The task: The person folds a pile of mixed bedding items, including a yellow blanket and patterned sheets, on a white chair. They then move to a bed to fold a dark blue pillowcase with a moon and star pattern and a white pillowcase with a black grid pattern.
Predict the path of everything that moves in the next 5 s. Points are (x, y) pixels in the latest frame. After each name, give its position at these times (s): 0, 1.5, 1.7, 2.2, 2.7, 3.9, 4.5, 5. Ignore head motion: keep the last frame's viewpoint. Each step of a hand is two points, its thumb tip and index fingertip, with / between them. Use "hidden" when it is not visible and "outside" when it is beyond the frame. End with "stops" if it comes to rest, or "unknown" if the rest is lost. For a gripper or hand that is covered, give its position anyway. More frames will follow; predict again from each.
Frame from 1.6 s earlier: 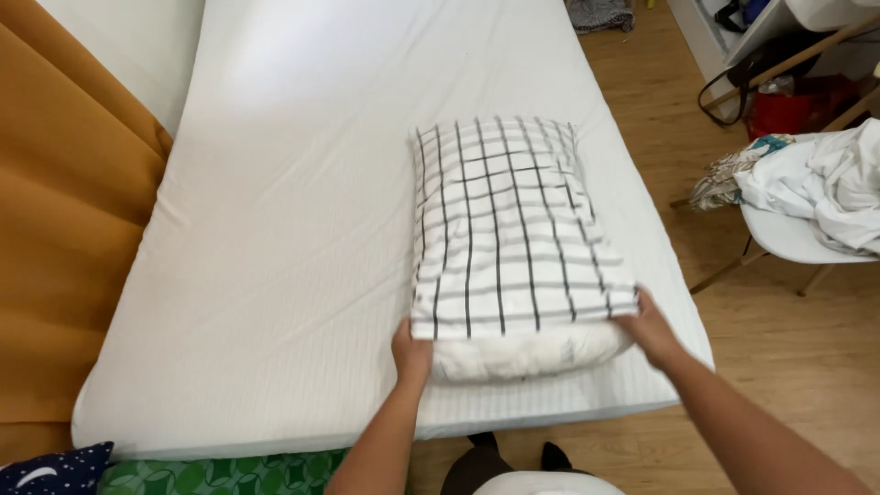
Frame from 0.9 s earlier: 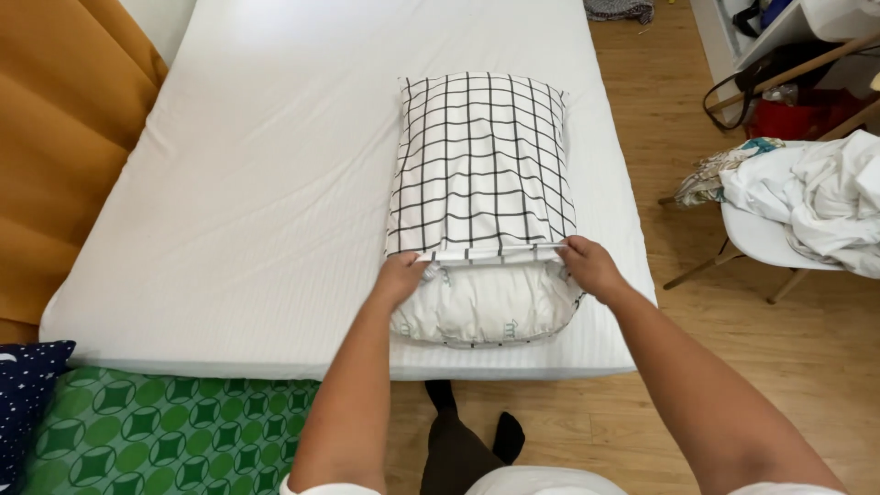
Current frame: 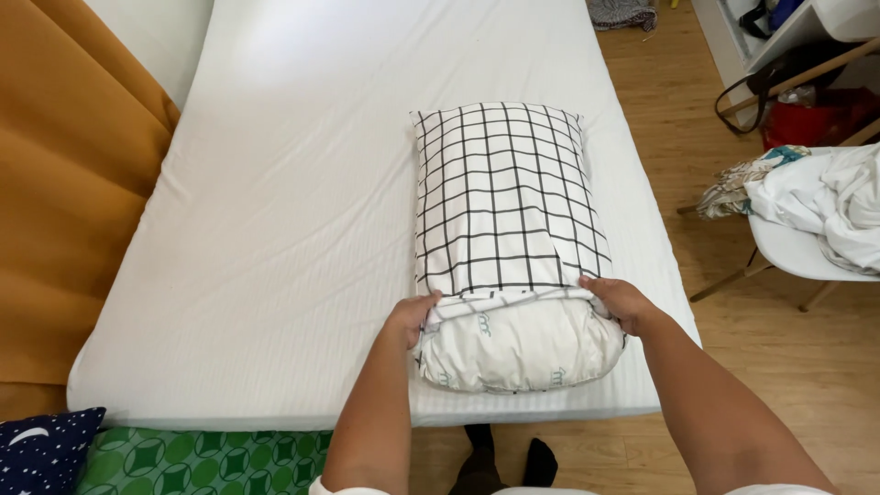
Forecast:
white pillowcase with black grid pattern: (506, 203) (504, 200) (498, 209) (499, 143) (540, 211) (502, 252) (506, 256) (517, 267)
white pillow with green logos: (516, 344) (511, 336) (508, 346) (515, 209) outside (487, 23) (507, 64) (536, 89)
left hand: (440, 294)/(442, 303) (454, 288)/(438, 291) (431, 332)/(414, 320) (369, 193)/(395, 186) (333, 50)/(374, 26) (501, 111)/(511, 114) (453, 168)/(457, 150) (457, 204)/(435, 184)
right hand: (577, 281)/(576, 296) (569, 292)/(594, 282) (605, 311)/(614, 303) (649, 138)/(626, 138) (731, 83)/(702, 61) (568, 74)/(580, 26) (576, 153)/(574, 128) (614, 195)/(610, 169)

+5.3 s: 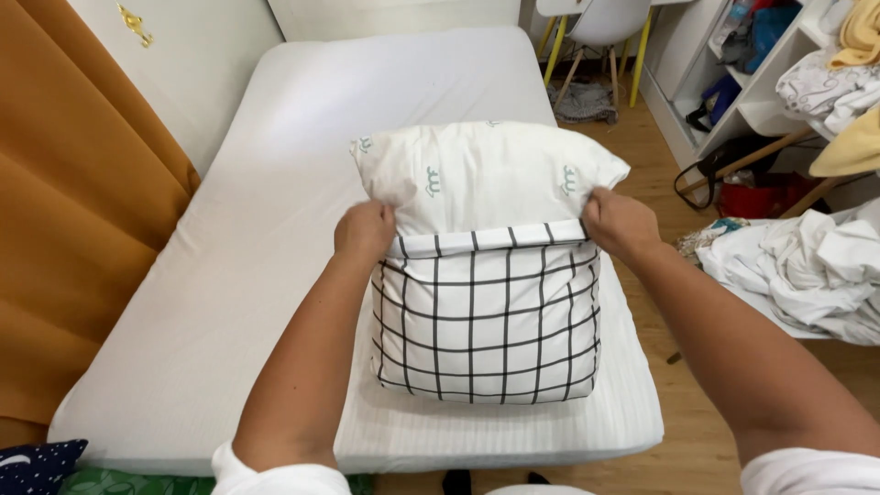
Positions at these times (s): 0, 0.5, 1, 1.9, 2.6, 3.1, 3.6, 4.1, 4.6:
white pillowcase with black grid pattern: (487, 313) (491, 337) (502, 202) (470, 244) (471, 242) (471, 246) (476, 245) stops
white pillow with green logos: (488, 176) (496, 201) (504, 121) (492, 365) (488, 353) (486, 343) (475, 355) (489, 347) (496, 347)
left hand: (395, 212)/(385, 227) (393, 233)/(400, 241) (355, 135)/(365, 130) (475, 323)/(471, 318) (477, 286)/(471, 291) (435, 299)/(430, 296) (413, 281)/(420, 289) (470, 280)/(467, 273) (464, 265)/(457, 281)
right hand: (586, 212)/(586, 217) (577, 233)/(568, 239) (655, 91)/(625, 104) (495, 321)/(493, 305) (481, 289)/(490, 273) (502, 259)/(504, 266) (467, 286)/(464, 277) (478, 263)/(477, 266) (533, 277)/(531, 270)

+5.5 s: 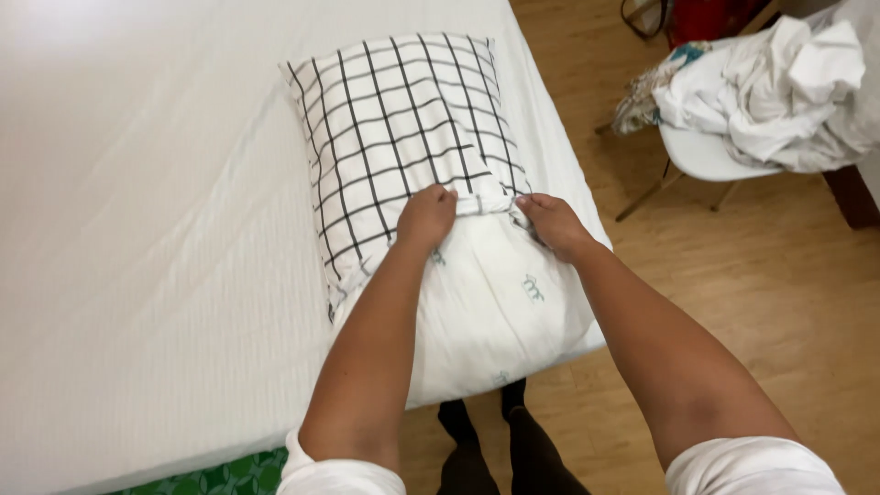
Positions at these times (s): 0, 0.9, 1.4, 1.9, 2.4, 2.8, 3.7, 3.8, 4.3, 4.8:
white pillowcase with black grid pattern: (406, 144) (408, 130) (376, 145) (399, 149) (442, 115) (474, 106) (390, 141) (379, 134) (377, 151) (412, 165)
white pillow with green logos: (484, 305) (442, 323) (466, 332) (481, 327) (511, 322) (497, 380) (411, 358) (405, 363) (387, 348) (424, 359)
left hand: (454, 189)/(448, 201) (359, 229)/(362, 240) (386, 272)/(387, 251) (412, 214)/(412, 207) (410, 184)/(427, 192) (420, 206)/(433, 196) (349, 224)/(335, 187) (404, 243)/(395, 207) (347, 207)/(344, 221) (369, 216)/(339, 208)
right hand: (517, 198)/(512, 208) (402, 243)/(398, 209) (434, 198)/(426, 203) (445, 227)/(435, 200) (536, 127)/(522, 121) (400, 217)/(394, 195) (430, 207)/(432, 221) (419, 188)/(416, 214) (472, 205)/(460, 208) (480, 198)/(508, 209)

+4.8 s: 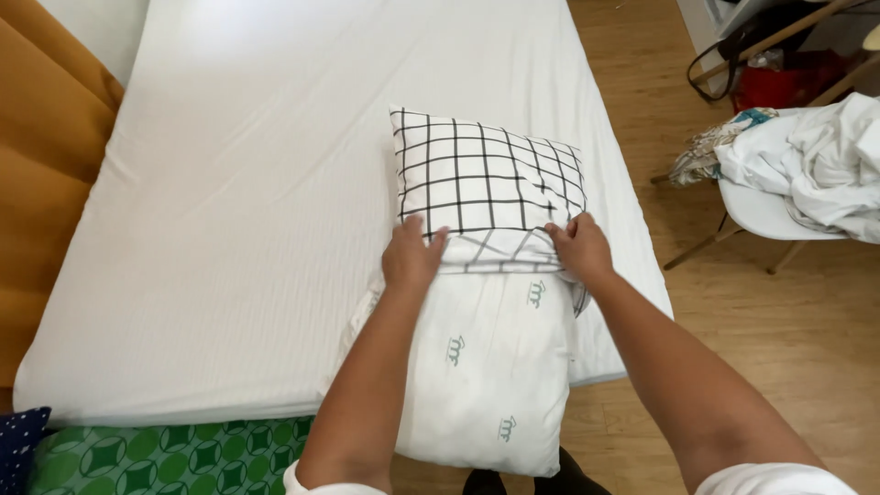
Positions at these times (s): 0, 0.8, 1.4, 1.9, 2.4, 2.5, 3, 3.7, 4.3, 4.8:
white pillowcase with black grid pattern: (488, 190) (493, 192) (515, 199) (531, 186) (482, 152) (435, 121) (491, 170) (517, 156) (508, 140) (498, 136)
white pillow with green logos: (478, 368) (489, 370) (504, 377) (512, 371) (485, 351) (456, 337) (552, 376) (570, 337) (556, 316) (554, 296)
left hand: (446, 230)/(419, 221) (520, 228)/(519, 228) (442, 263)/(441, 258) (494, 266)/(481, 237) (412, 215)/(430, 224) (394, 174)/(405, 197) (600, 186)/(590, 196) (528, 213)/(515, 199) (496, 175)/(493, 191) (513, 172)/(507, 161)
right hand: (546, 225)/(571, 239) (565, 249)/(558, 242) (598, 225)/(590, 242) (522, 233)/(521, 237) (527, 132)/(498, 132) (540, 119)/(501, 115) (600, 210)/(591, 210) (555, 194)/(546, 190) (526, 188)/(521, 179) (513, 133)/(520, 158)

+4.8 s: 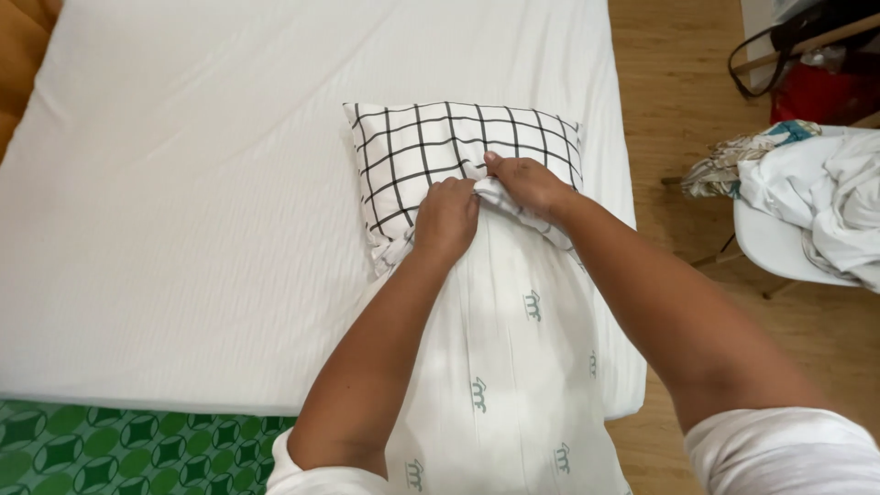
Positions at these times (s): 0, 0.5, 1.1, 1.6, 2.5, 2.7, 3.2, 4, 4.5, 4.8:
white pillowcase with black grid pattern: (465, 158) (473, 156) (470, 149) (456, 158) (464, 148) (451, 167) (458, 166) (472, 154) outside (518, 182)
white pillow with green logos: (498, 360) (490, 343) (490, 348) (470, 341) (465, 348) (464, 352) (502, 350) (485, 337) (458, 117) (433, 17)
left hand: (477, 203)/(473, 187) (478, 190)/(459, 188) (461, 175)/(451, 173) (397, 231)/(388, 235) (416, 209)/(411, 215) (382, 207)/(367, 213) (492, 199)/(490, 192) (414, 193)/(370, 221) outside (257, 101)/(276, 88)
right hand: (481, 161)/(488, 186) (533, 184)/(530, 200) (472, 192)/(467, 185) (472, 169)/(481, 173) (422, 184)/(424, 186) (482, 209)/(496, 174) (543, 191)/(532, 199) (563, 186)/(552, 208) outside (628, 147)/(607, 137)

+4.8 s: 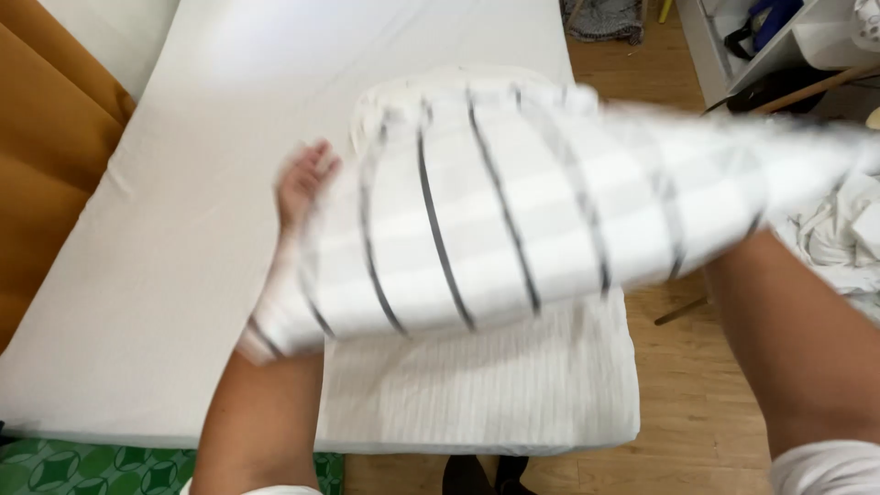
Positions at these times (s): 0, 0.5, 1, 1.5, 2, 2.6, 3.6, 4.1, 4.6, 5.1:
white pillowcase with black grid pattern: (523, 213) (518, 356) (515, 360) (514, 357) (506, 355) (504, 359) (501, 361) (503, 349) (502, 359) (506, 324)
white pillow with green logos: (447, 85) (476, 188) (476, 194) (479, 196) (473, 197) (469, 207) (467, 203) (471, 199) (474, 202) (471, 184)
left hand: (304, 153)/(317, 144) (458, 265)/(453, 244) (465, 296)/(472, 283) (469, 305)/(471, 294) (419, 304)/(432, 290) (404, 328)/(402, 319) (379, 328)/(397, 318) (401, 318)/(397, 313) (395, 344)/(402, 320) (401, 317)/(405, 307)
right hand: (614, 180)/(596, 173) (542, 263)/(548, 238) (524, 297)/(517, 266) (544, 299)/(539, 291) (575, 302)/(561, 282) (572, 313)/(581, 310) (599, 309)/(577, 291) (601, 300)/(593, 285) (609, 341)/(586, 305) (610, 288)/(595, 290)

